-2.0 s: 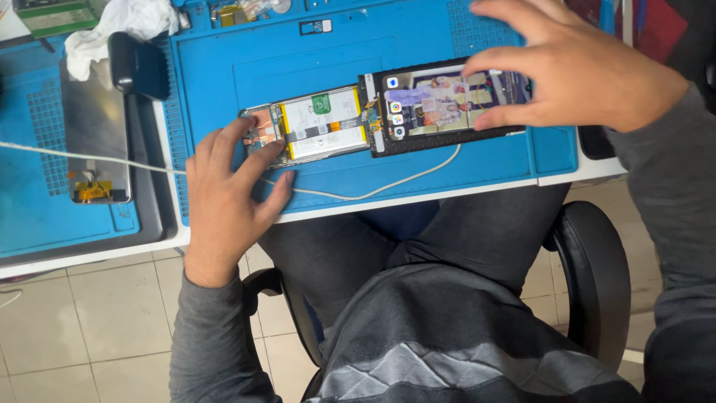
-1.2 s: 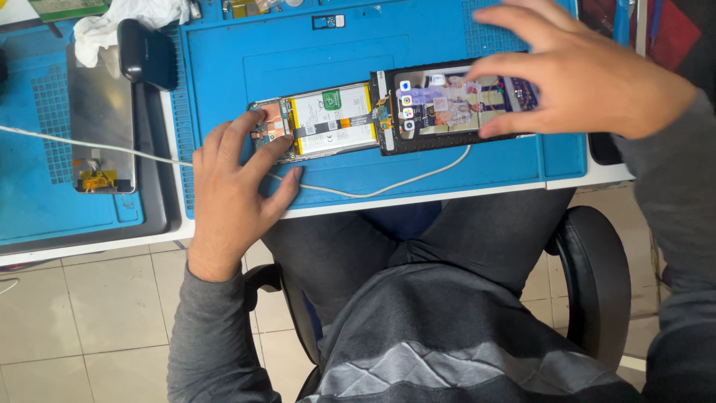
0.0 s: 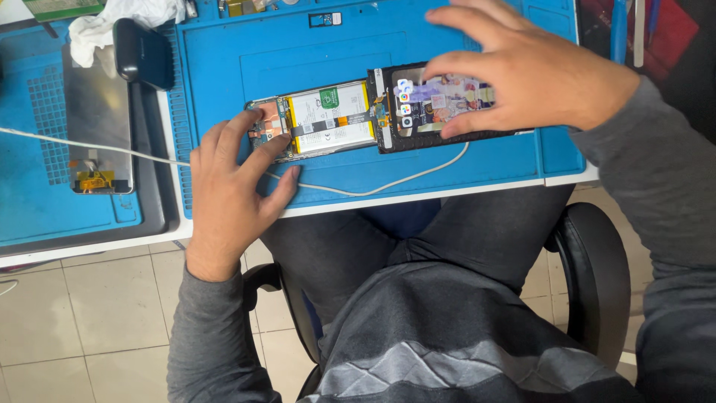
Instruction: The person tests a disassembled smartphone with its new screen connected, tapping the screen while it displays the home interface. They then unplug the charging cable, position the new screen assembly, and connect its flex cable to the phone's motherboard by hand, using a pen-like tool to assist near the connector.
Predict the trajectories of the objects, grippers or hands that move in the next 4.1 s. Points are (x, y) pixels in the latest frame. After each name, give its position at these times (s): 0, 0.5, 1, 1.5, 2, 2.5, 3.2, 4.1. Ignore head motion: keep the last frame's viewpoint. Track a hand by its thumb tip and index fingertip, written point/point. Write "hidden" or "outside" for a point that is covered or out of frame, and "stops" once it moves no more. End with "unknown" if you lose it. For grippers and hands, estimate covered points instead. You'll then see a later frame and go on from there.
right hand: (449, 138)/(434, 78) (553, 130)/(554, 70) (531, 174)/(519, 116) (434, 155)/(413, 97) (474, 120)/(458, 67) (553, 129)/(547, 66) (550, 120)/(545, 63) (549, 142)/(536, 88)

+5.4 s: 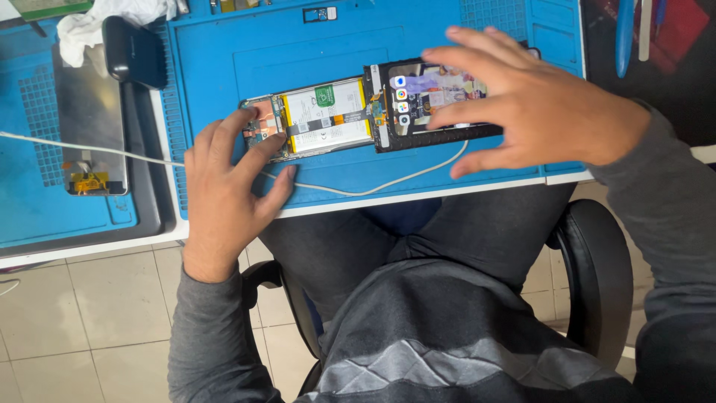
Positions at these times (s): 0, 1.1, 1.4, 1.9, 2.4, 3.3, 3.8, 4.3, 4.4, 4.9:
right hand: (461, 182)/(443, 127) (472, 156)/(447, 77) (492, 153)/(472, 78) (543, 147)/(536, 84) (490, 178)/(479, 125) (509, 167)/(503, 108) (488, 162)/(474, 103) (453, 158)/(435, 97) (438, 155)/(417, 95) (536, 133)/(532, 83)

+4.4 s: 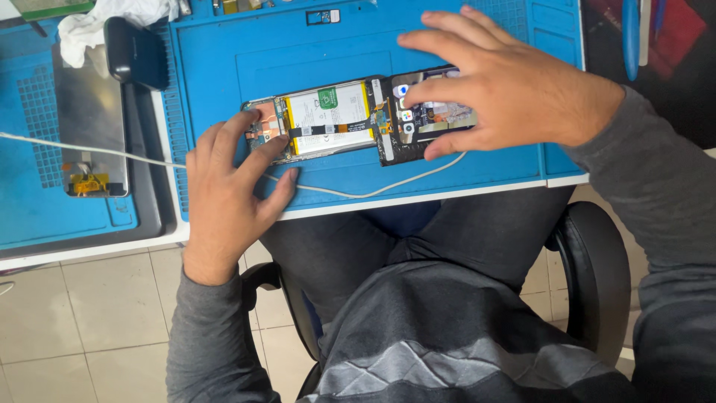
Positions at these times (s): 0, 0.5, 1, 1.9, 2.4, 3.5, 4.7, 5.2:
right hand: (440, 159)/(420, 98) (537, 137)/(534, 88) (440, 150)/(421, 91) (523, 129)/(519, 76) (422, 149)/(401, 90) (458, 152)/(437, 71) (442, 167)/(415, 110) (450, 150)/(434, 90)

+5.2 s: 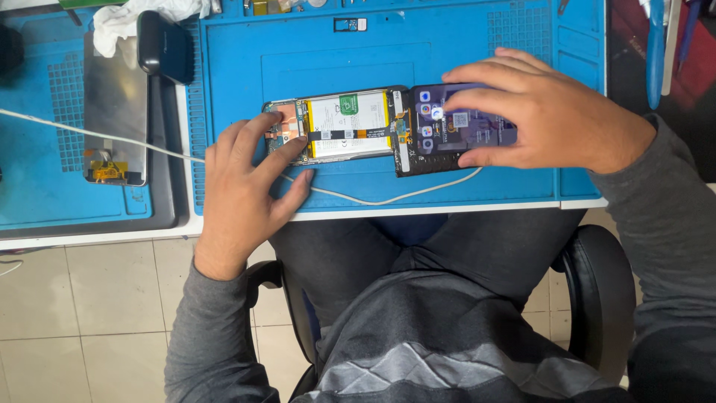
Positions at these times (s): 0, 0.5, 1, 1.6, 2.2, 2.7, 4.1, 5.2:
right hand: (464, 167)/(452, 107) (447, 161)/(438, 92) (459, 161)/(449, 97) (540, 161)/(546, 95) (458, 152)/(448, 90) (470, 148)/(454, 82) (540, 119)/(557, 70) (589, 106)/(552, 111)

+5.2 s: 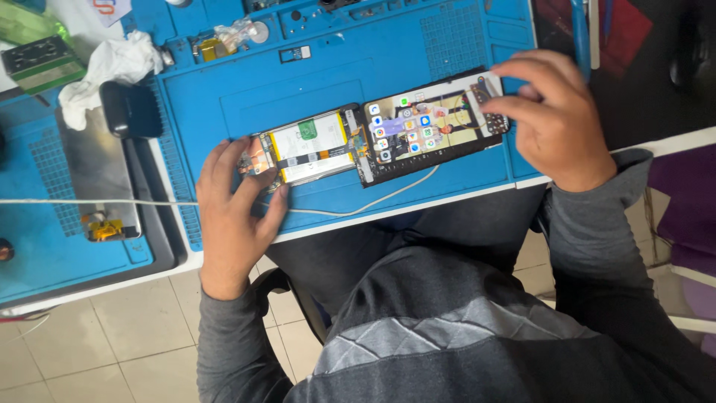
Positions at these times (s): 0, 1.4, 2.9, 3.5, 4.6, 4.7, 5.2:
right hand: (525, 97)/(494, 107) (507, 107)/(486, 113) (491, 149)/(505, 116) (389, 204)/(380, 137) (465, 163)/(449, 80) (468, 164)/(449, 81) (466, 156)/(426, 75)

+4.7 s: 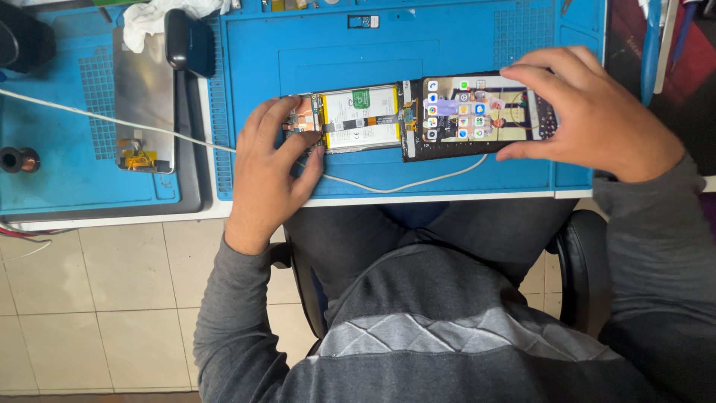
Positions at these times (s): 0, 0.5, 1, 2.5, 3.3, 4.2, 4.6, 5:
left hand: (319, 152)/(313, 138) (319, 153)/(315, 138) (319, 153)/(315, 136) (319, 148)/(314, 128) stops
right hand: (506, 164)/(507, 76) (505, 157)/(484, 68) (483, 166)/(457, 71) (572, 88)/(585, 80) (557, 96)/(567, 93) (490, 160)/(511, 81) (465, 172)/(480, 91) (442, 184)/(441, 121)

